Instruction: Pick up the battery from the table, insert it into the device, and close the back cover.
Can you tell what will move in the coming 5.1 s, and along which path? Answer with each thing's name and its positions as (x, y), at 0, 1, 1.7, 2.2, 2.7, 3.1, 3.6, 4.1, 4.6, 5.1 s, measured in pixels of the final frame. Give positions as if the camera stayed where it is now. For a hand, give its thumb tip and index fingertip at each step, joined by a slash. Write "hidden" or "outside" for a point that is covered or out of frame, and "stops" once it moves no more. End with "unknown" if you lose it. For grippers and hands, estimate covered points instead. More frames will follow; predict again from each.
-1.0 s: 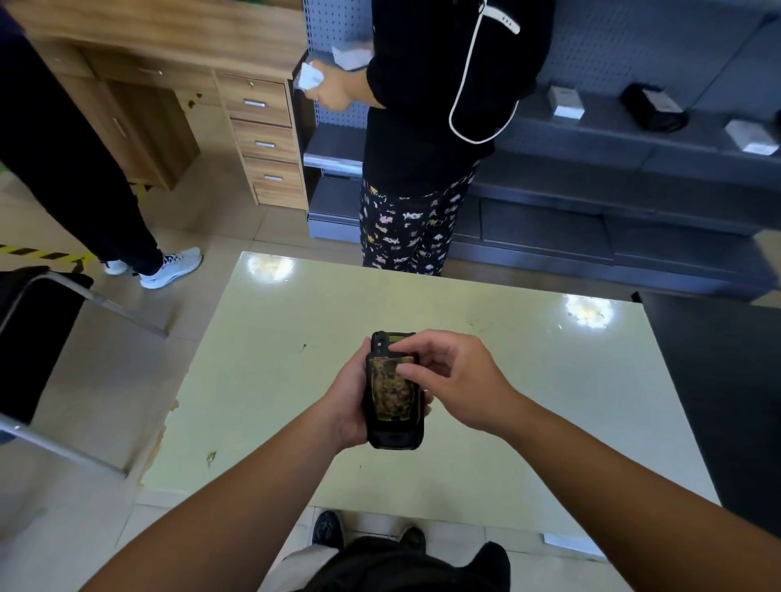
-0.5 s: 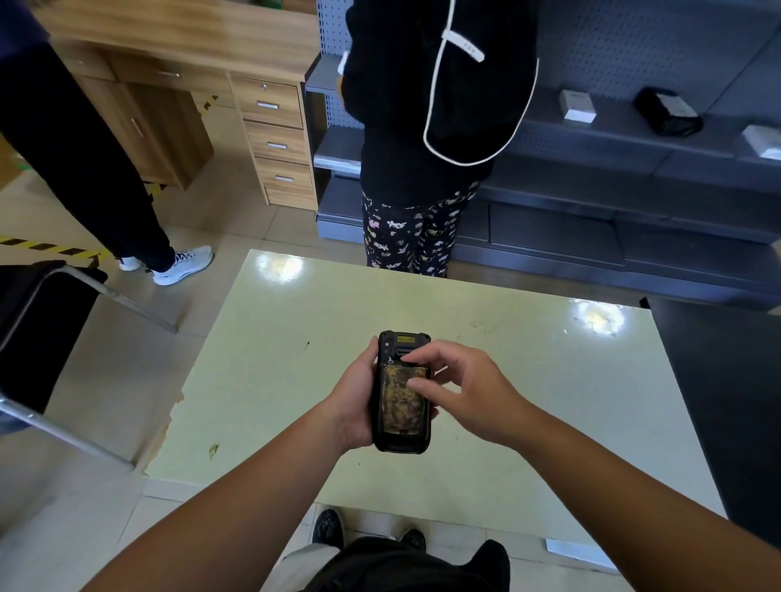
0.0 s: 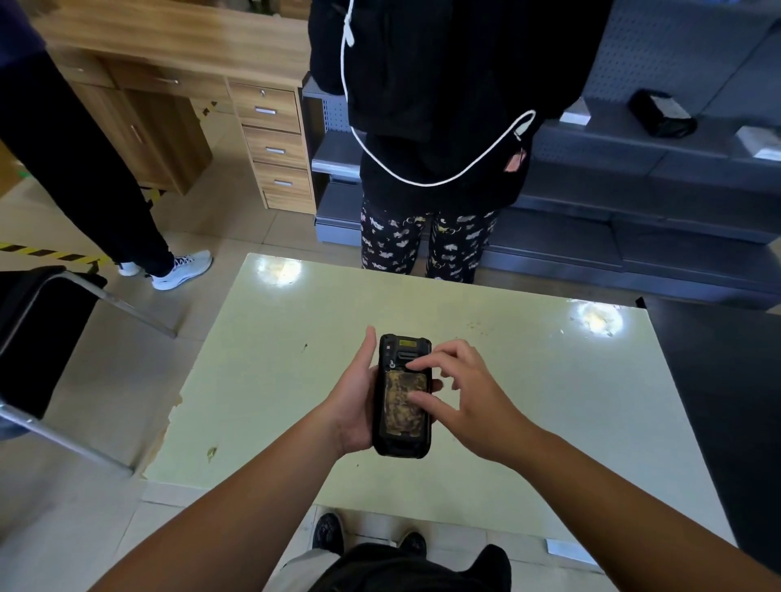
black handheld device: (403, 395) (392, 386) (381, 388) (382, 382) (377, 353) (373, 353) (375, 364) (374, 372) (369, 362) (381, 372)
mottled brown back cover: (404, 404) (396, 392) (385, 396) (387, 378) (395, 349) (388, 342) (380, 361) (379, 372) (376, 379) (383, 379)
left hand: (380, 329)/(430, 359) (403, 345)/(424, 365) (355, 325)/(415, 360) (349, 318)/(412, 357) (339, 290)/(413, 332) (340, 289)/(410, 333) (342, 296)/(407, 343) (348, 295)/(410, 350) (350, 289)/(408, 340) (370, 287)/(428, 344)
right hand: (413, 393)/(409, 367) (377, 437)/(401, 348) (377, 434)/(394, 363) (385, 403)/(385, 337) (391, 374)/(400, 307) (384, 364)/(397, 296) (375, 382)/(383, 316) (376, 393)/(381, 329) (374, 401)/(379, 334) (382, 403)/(386, 339)

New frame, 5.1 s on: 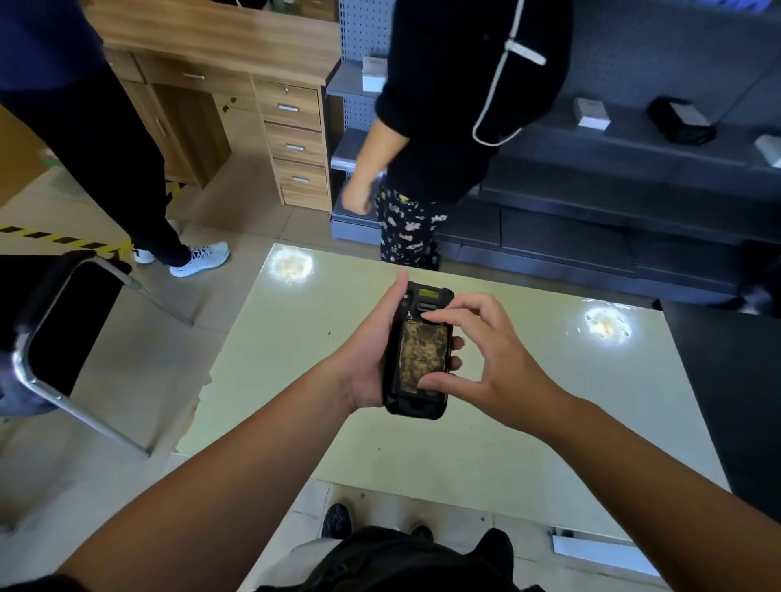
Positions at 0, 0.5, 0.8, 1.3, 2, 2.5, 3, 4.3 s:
black handheld device: (419, 350) (416, 344) (409, 357) (407, 357) (412, 370) (417, 375) (410, 354) (398, 373)
mottled brown back cover: (422, 355) (418, 351) (411, 362) (409, 362) (413, 375) (418, 381) (412, 361) (398, 378)
left hand: (412, 269)/(463, 326) (429, 326)/(444, 326) (419, 325)/(436, 339) (394, 323)/(416, 335) (403, 341)/(429, 351) (403, 343)/(435, 355) (399, 311)/(430, 333) (395, 383)/(382, 352)
right hand: (422, 377)/(425, 319) (424, 349)/(429, 324) (426, 318)/(426, 344) (426, 323)/(415, 333) (440, 340)/(423, 346) (445, 345)/(427, 344) (423, 334)/(432, 325) (400, 371)/(413, 366)

